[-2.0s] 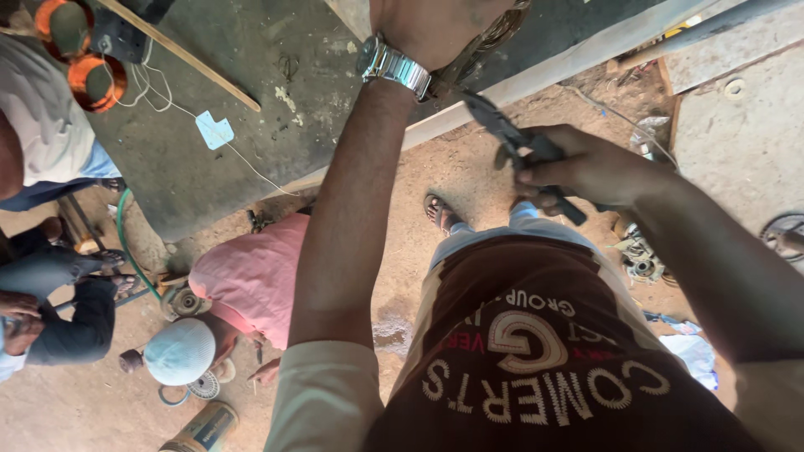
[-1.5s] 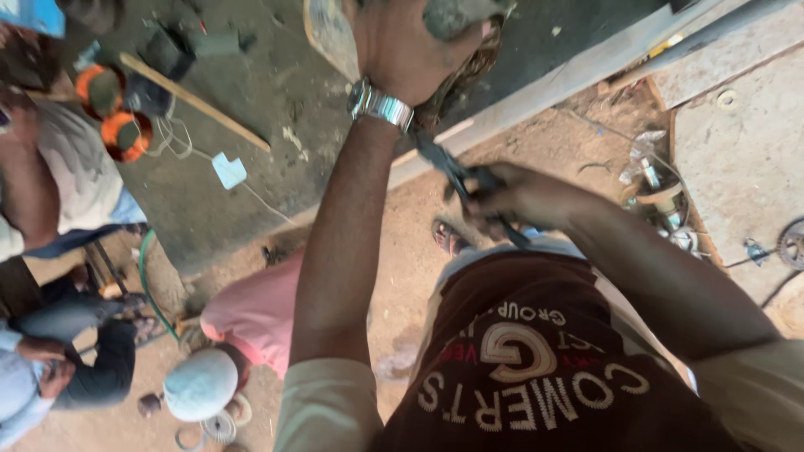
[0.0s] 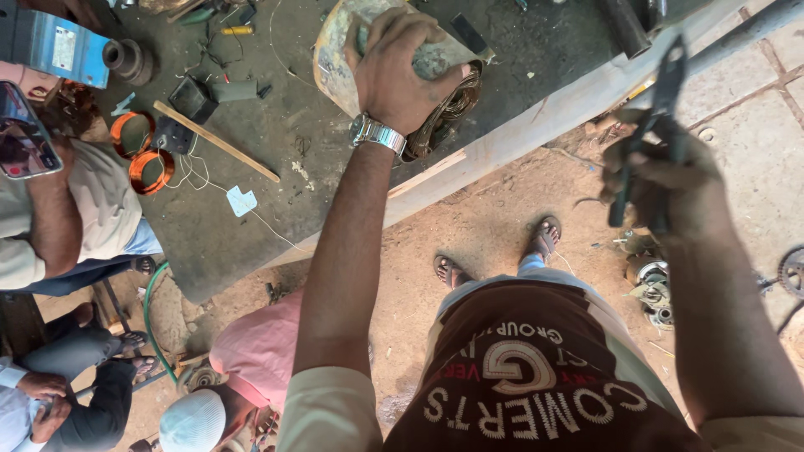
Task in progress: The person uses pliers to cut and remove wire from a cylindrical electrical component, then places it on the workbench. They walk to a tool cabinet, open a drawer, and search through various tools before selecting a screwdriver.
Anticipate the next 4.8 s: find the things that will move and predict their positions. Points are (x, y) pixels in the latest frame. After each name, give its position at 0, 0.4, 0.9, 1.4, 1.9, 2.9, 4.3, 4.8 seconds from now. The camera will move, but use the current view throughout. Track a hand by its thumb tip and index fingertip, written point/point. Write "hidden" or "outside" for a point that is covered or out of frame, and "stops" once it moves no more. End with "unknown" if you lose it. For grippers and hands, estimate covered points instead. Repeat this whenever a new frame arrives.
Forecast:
black pliers: (656, 126) (612, 167) (591, 134) (564, 81) (530, 17) stops
cylindrical motor stator: (400, 69) (395, 76) (396, 79) (401, 76) (390, 86) (392, 95) (383, 83) (392, 78)
left hand: (462, 71)/(439, 42) (457, 92)/(432, 42) (408, 143)/(400, 83) (404, 151)/(400, 84) (398, 156)/(387, 95) (439, 173)/(394, 103) (363, 106)/(305, 75) (377, 100)/(329, 94)
right hand: (631, 161)/(618, 124) (619, 169)/(616, 149) (584, 162)/(581, 133) (520, 80)/(524, 41) (459, 122)/(475, 123) (457, 106)/(451, 61) (414, 137)/(414, 74) (433, 58)/(411, 14)

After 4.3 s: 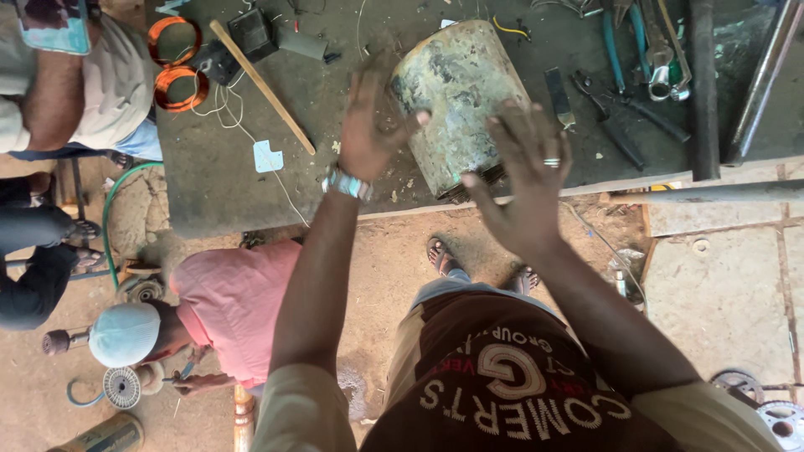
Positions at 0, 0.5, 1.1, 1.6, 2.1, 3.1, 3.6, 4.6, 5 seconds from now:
cylindrical motor stator: (461, 108) (470, 105) (472, 111) (479, 117) (474, 117) (466, 125) (483, 132) (446, 157) (387, 138)
left hand: (430, 118)/(386, 64) (447, 118)/(401, 91) (412, 150)/(417, 137) (426, 166)/(434, 154) (420, 161)/(423, 145) (408, 109)/(415, 133) (383, 126)/(393, 131) (375, 156)/(377, 136) (346, 129)/(349, 113)
right hand: (472, 173)/(497, 118) (517, 107)/(515, 58) (527, 71)/(510, 34) (538, 78)/(520, 64) (540, 82)/(526, 67) (523, 97)/(516, 78) (540, 108)/(546, 83) (496, 160)/(526, 121) (450, 128)/(478, 98)

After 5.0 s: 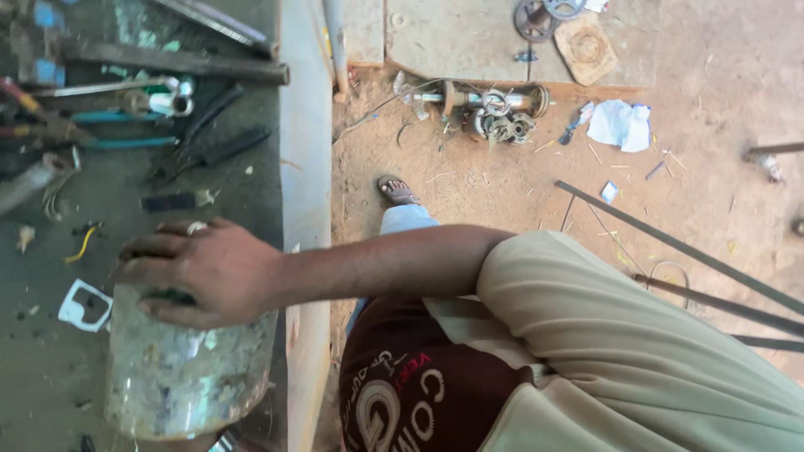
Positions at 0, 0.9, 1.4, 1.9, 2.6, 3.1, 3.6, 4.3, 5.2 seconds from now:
cylindrical motor stator: (191, 345) (216, 306) (186, 311) (189, 302) (204, 299) (190, 294) (198, 254) (197, 255) (203, 297)
left hand: (189, 373)/(171, 368) (212, 353)/(201, 344) outside (178, 290)/(130, 317) (168, 306)/(119, 328) (159, 296)/(106, 320) (131, 296)/(74, 322) (135, 296)/(74, 327) (165, 309)/(120, 324)
right hand: (148, 312)/(117, 271) (171, 276)/(146, 231) (175, 199)/(133, 180) (302, 216)/(250, 208) (301, 223)/(275, 222) (283, 218)/(252, 224) (284, 182)/(266, 181) (288, 175)/(276, 180) (304, 218)/(287, 223)

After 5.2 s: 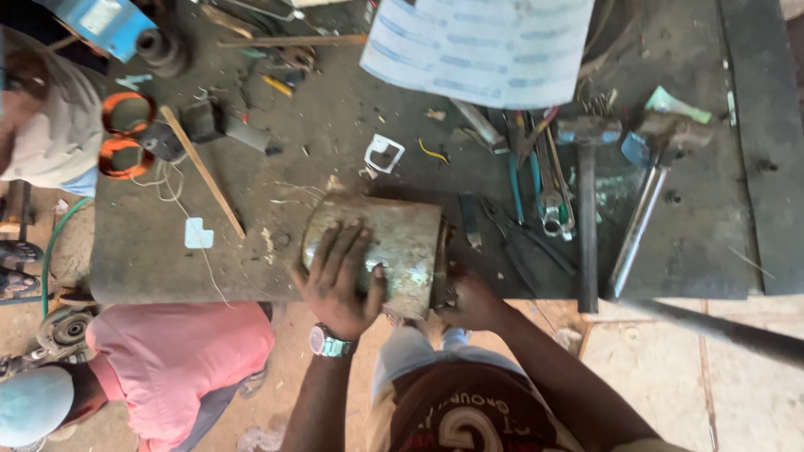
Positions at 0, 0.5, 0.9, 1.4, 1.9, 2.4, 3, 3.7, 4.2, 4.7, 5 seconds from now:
cylindrical motor stator: (377, 255) (371, 267) (382, 237) (424, 201) (430, 196) (438, 202) (444, 208) (442, 208) (434, 207) (417, 200) (392, 193)
small flat dark blade: (470, 220) (470, 220) (470, 220) (472, 148) (539, 183) (417, 308) hidden hidden hidden (409, 217) (402, 219)
left hand: (376, 261)/(366, 233) (308, 250)/(308, 251) (339, 192)/(327, 191) (404, 122)/(380, 131) (412, 116)/(386, 111) (424, 120)/(406, 97) (434, 128)/(419, 117) (434, 126)/(419, 118) (419, 124)/(405, 117) (399, 106)/(359, 68) (321, 55)/(269, 15)
right hand: (439, 311)/(434, 297) (473, 300)/(459, 287) (499, 167)/(504, 146) (490, 160)/(514, 122) (565, 207)/(558, 191) (421, 334)/(419, 317) (387, 284)/(386, 273) (365, 281)/(384, 249) (383, 303)/(368, 289) (386, 206)/(384, 182) (382, 204)/(387, 184)

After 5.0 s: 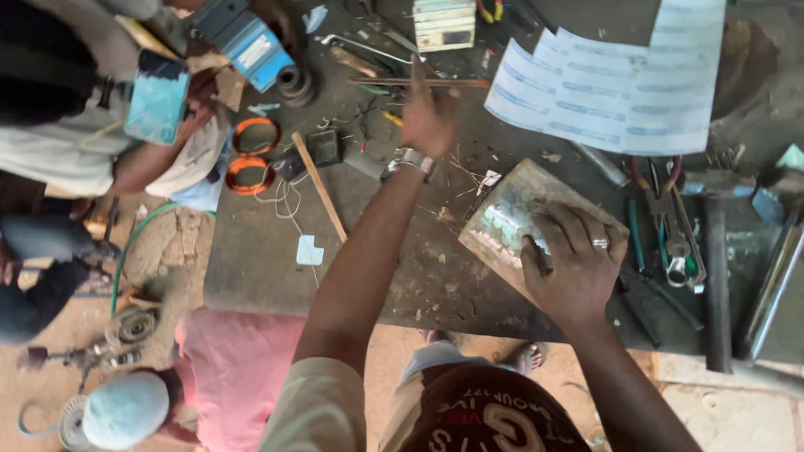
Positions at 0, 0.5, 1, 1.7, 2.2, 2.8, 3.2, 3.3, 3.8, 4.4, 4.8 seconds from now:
small flat dark blade: (538, 255) (544, 256) (544, 258) hidden hidden hidden hidden hidden (539, 260) (598, 288) (599, 286)
left hand: (459, 98)/(416, 62) (549, 183)/(533, 152) (531, 175)/(508, 148) (516, 177)/(500, 170) (513, 175)/(499, 166) (510, 174)/(496, 170) (503, 169)/(487, 174) (496, 168)/(480, 182) (483, 168)/(476, 167) (456, 145)/(437, 142) (465, 133)/(450, 134)
right hand: (527, 239)/(537, 221) (537, 242)/(545, 228) (540, 243)/(548, 229) (537, 245)/(547, 230) (536, 247)/(546, 230) (528, 252)/(541, 232) (529, 250)/(542, 232) (531, 251)/(542, 232) (537, 245)/(542, 231) (571, 271)/(592, 243) (573, 272)/(593, 242)

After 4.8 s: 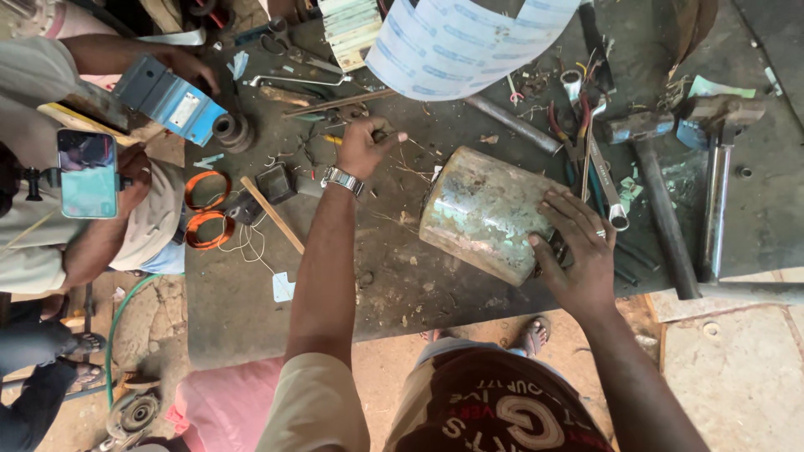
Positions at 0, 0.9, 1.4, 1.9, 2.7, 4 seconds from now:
left hand: (405, 136)/(392, 140) (472, 227)/(457, 170) (436, 252)/(416, 177) (453, 211)/(431, 179) (437, 167)/(446, 179) (424, 176)/(444, 164)
right hand: (532, 241)/(543, 208) (540, 239)/(546, 211) (542, 243)/(549, 213) (538, 245)/(554, 205) (533, 269)/(577, 224) (518, 280)/(559, 235)

